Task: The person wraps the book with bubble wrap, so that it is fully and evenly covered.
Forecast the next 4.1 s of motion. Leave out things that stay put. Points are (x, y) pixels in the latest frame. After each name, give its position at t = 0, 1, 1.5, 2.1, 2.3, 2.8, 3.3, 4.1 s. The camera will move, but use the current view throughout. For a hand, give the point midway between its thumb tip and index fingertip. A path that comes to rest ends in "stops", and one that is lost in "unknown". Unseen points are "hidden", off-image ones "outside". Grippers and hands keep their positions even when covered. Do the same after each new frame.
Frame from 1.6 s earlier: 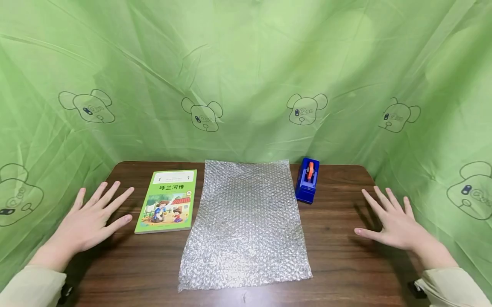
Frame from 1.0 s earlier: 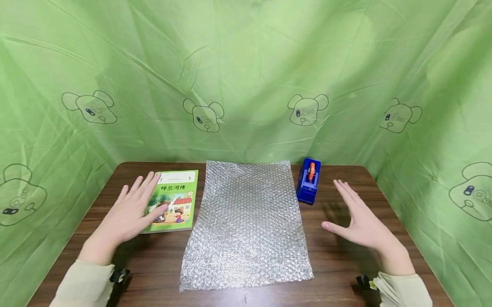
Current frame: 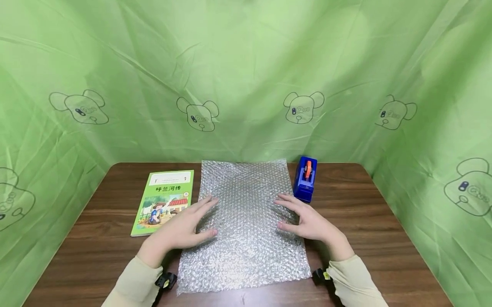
clear bubble wrap sheet: (244, 223) (245, 222) (246, 221) (245, 221) (245, 222) (241, 221) (234, 221) (232, 220)
left hand: (215, 216) (215, 237) (216, 232) (208, 221) (210, 224) (196, 217) (190, 208) (216, 220)
right hand: (275, 215) (273, 225) stops

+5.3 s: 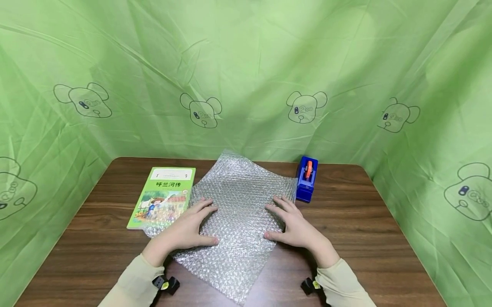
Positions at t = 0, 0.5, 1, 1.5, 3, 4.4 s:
right hand: (264, 221) (267, 225) (269, 227) (269, 227) (274, 225) (274, 224)

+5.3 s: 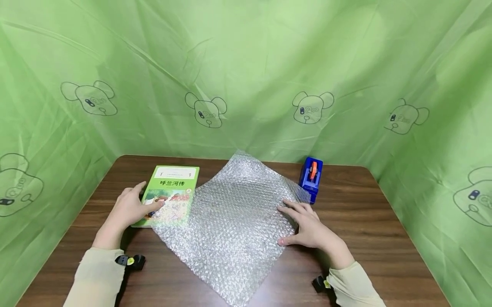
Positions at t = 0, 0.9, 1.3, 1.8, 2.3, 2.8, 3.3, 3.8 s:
green illustrated book: (167, 196) (168, 196) (168, 191) (159, 188) (142, 178) (141, 167) (159, 163) (209, 183)
left hand: (150, 193) (147, 194) (149, 189) (136, 185) (115, 177) (112, 169) (134, 167) (185, 181)

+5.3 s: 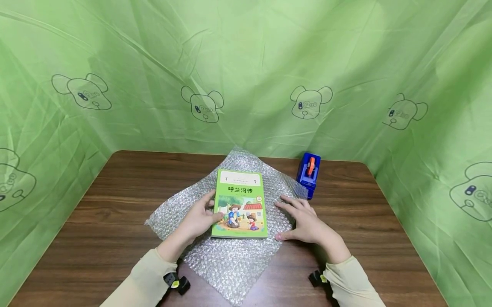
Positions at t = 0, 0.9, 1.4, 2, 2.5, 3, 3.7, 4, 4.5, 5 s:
left hand: (216, 203) (215, 206) (216, 207) (216, 206) (217, 208) (218, 209) (218, 222) (217, 224) (217, 224) (218, 213)

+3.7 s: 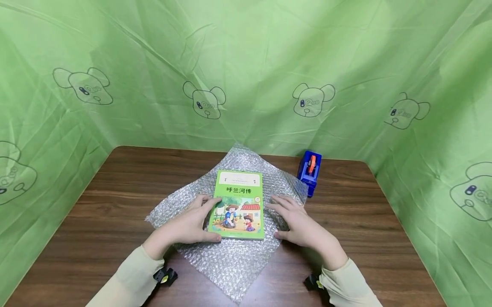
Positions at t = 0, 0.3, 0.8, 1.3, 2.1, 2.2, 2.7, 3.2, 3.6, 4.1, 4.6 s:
left hand: (219, 219) (218, 221) (218, 221) (219, 210) (216, 225) (215, 224) (214, 221) (220, 217) (221, 219) (222, 222) (218, 203)
right hand: (269, 222) (258, 240) (255, 248) (263, 241) (262, 233) (262, 232) (263, 231) (256, 224) (253, 228) stops

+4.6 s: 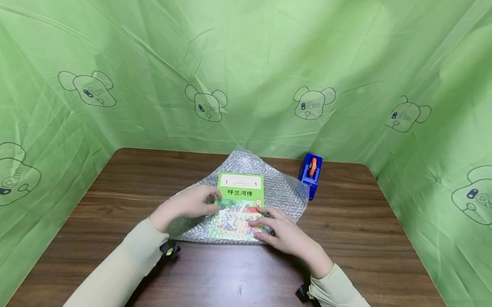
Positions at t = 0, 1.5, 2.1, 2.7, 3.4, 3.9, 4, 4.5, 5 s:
left hand: (219, 205) (237, 163) (239, 176) (238, 197) (238, 208) stops

